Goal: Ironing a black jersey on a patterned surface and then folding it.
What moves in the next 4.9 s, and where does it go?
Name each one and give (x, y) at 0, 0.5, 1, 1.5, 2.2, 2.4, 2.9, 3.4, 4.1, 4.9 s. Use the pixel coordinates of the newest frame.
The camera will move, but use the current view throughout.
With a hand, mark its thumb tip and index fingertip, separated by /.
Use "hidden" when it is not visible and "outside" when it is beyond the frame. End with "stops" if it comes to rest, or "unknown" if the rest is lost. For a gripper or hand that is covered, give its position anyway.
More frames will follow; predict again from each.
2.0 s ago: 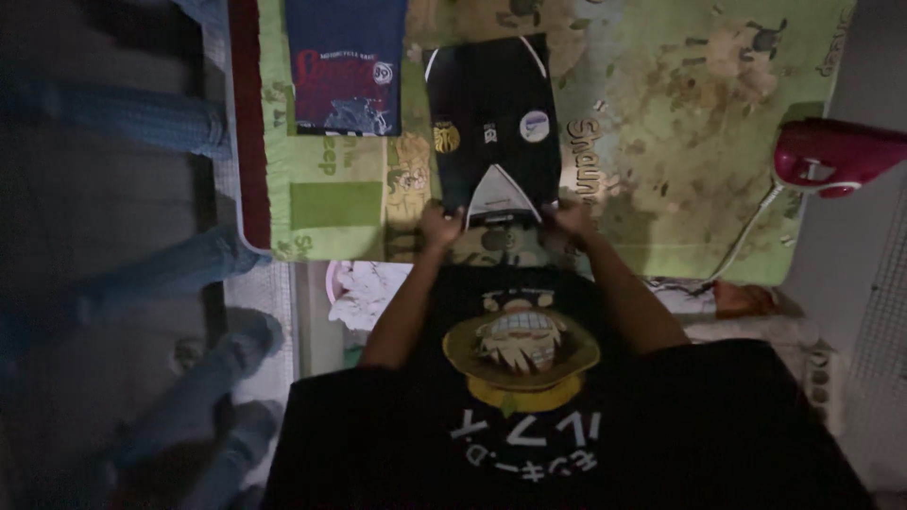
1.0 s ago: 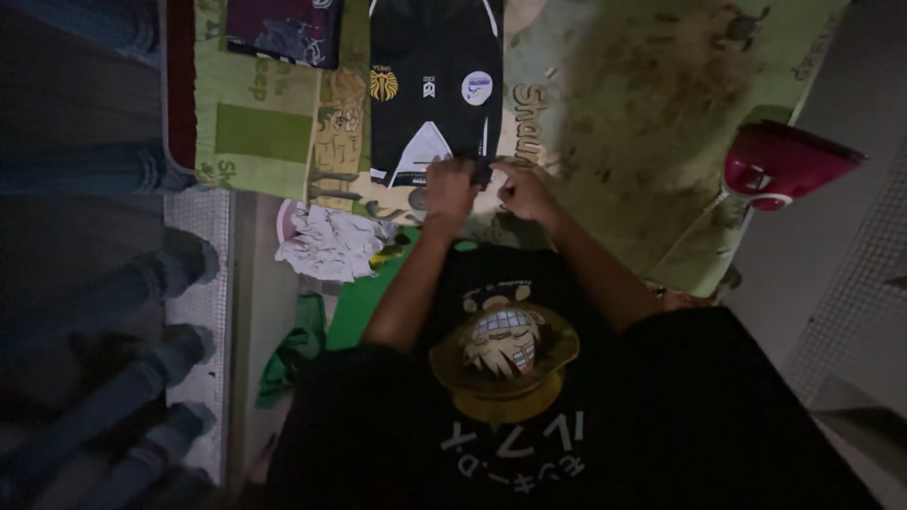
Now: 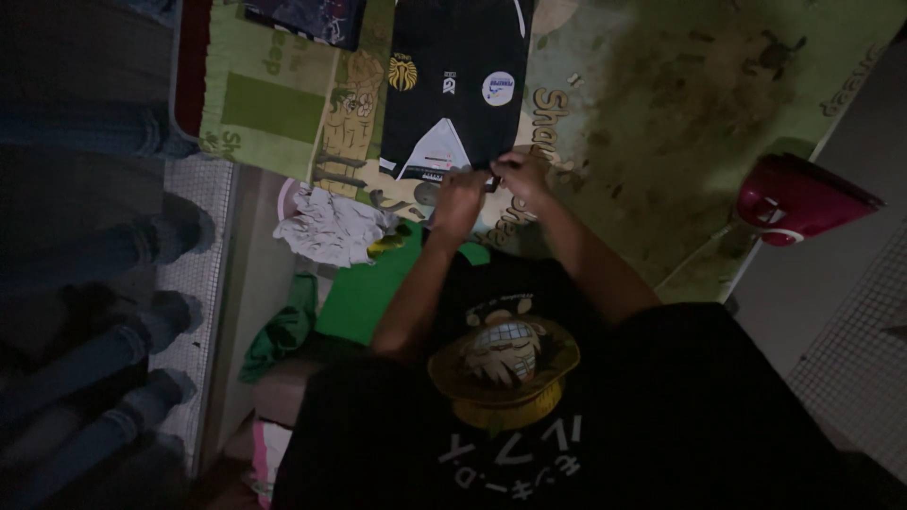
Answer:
black jersey with white trim: (453, 84) (460, 85) (460, 88) (460, 81) (434, 67) stops
red clothes iron: (798, 200) (798, 200) (798, 200) (798, 200) (794, 198) (797, 198) (792, 144) (482, 59) (357, 25) outside
left hand: (480, 189)/(487, 176) (480, 191)/(484, 180) (390, 160)/(379, 159) (388, 161)/(375, 151) (516, 203)/(510, 172) (515, 199)/(506, 178) (498, 214)/(505, 184) (415, 157)/(386, 118) (410, 170)/(382, 133) (410, 172)/(385, 145)
right hand: (492, 163)/(495, 162) (501, 175)/(508, 171) (492, 185)/(505, 185) (540, 194)/(551, 194) (776, 234)/(782, 231) (755, 212)/(787, 212) (758, 166)/(788, 159) (529, 84)/(545, 52) (401, 53)/(414, 21) outside

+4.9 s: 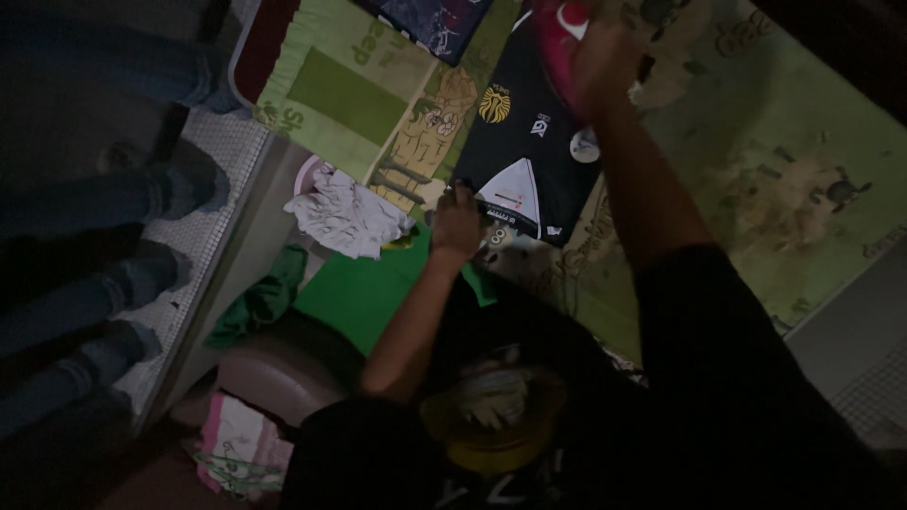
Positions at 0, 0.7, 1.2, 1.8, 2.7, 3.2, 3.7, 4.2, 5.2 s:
black jersey with white trim: (541, 122) (541, 122) (541, 122) (541, 122) (541, 122) (541, 122) (541, 122) (541, 122) (457, 95)
red clothes iron: (570, 40) (625, 54) (579, 135) (618, 216) (635, 227) (692, 252) (682, 242) (626, 269) (695, 231)
left hand: (489, 227)/(469, 193) (481, 230)/(468, 199) (487, 233)/(466, 195) (520, 253)/(524, 219) (529, 271)/(535, 241) (532, 277)/(546, 244) (527, 273)/(541, 239) (518, 274)/(533, 237) (445, 138)/(455, 102)
right hand: (569, 39)/(595, 37) (625, 54)/(655, 45) (575, 139)/(600, 125) (614, 219)/(630, 197) (631, 243)/(647, 223) (712, 255)/(718, 262) (678, 268)/(681, 273) (608, 297)/(620, 296) (494, 197)/(513, 191)

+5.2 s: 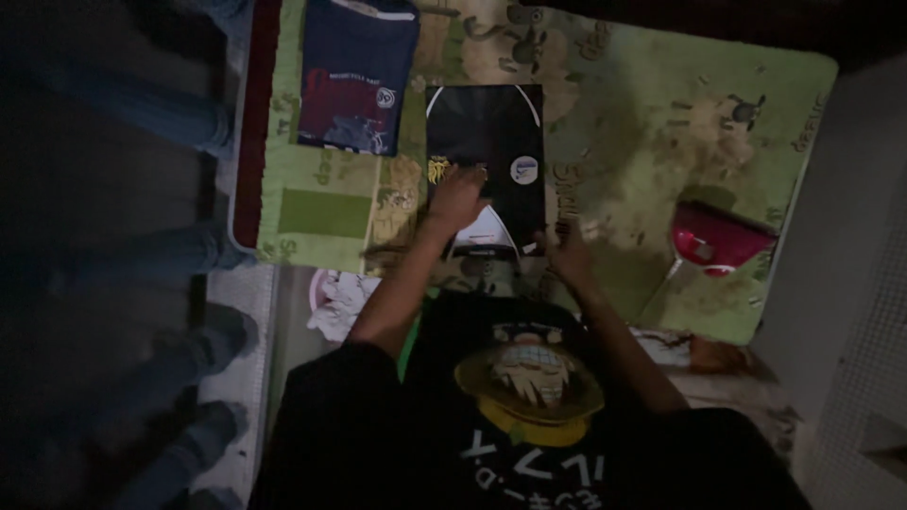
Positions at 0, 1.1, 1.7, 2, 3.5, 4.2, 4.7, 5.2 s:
black jersey with white trim: (485, 170) (487, 131) (488, 143) (452, 170) (318, 177) (319, 183) (336, 190) (336, 186)
left hand: (488, 202)/(488, 173) (496, 68)/(484, 57) (456, 87)/(456, 75) (382, 139)/(380, 123) (226, 171)/(212, 170) (235, 208)/(204, 207) (342, 240)/(345, 249) (353, 240)/(361, 246)
right hand: (542, 236)/(555, 227) (533, 197)/(536, 208) (555, 176)/(563, 179) (535, 149)/(538, 135) (374, 170)/(383, 163) (397, 156)/(410, 151) (390, 150)/(405, 142) (392, 141)/(395, 136)

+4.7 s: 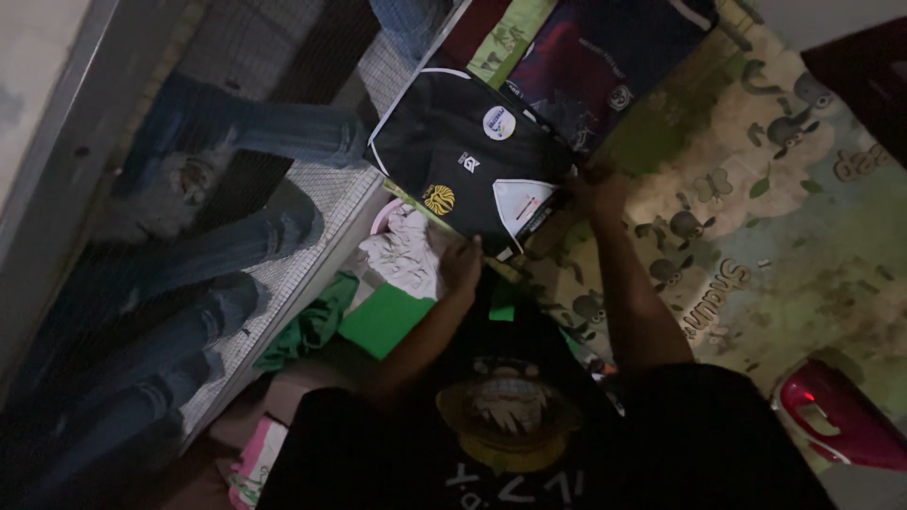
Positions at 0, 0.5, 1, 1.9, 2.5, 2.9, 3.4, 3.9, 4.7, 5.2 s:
left hand: (477, 235)/(467, 239) (482, 236)/(483, 243) (491, 204)/(477, 176) (493, 119)/(492, 83) (504, 186)/(504, 153) (538, 275)/(527, 229) (536, 345)/(537, 322) (489, 398)/(482, 375) (458, 361)/(457, 346) (453, 340)/(453, 324)
right hand: (573, 171)/(589, 169) (577, 162)/(581, 157) (512, 183)/(526, 141) (496, 201)/(508, 159) (520, 250)/(549, 205) (542, 288)/(570, 244) (539, 337)/(541, 301) (500, 390)/(505, 359) (460, 387)/(455, 369) (449, 346)/(442, 333)

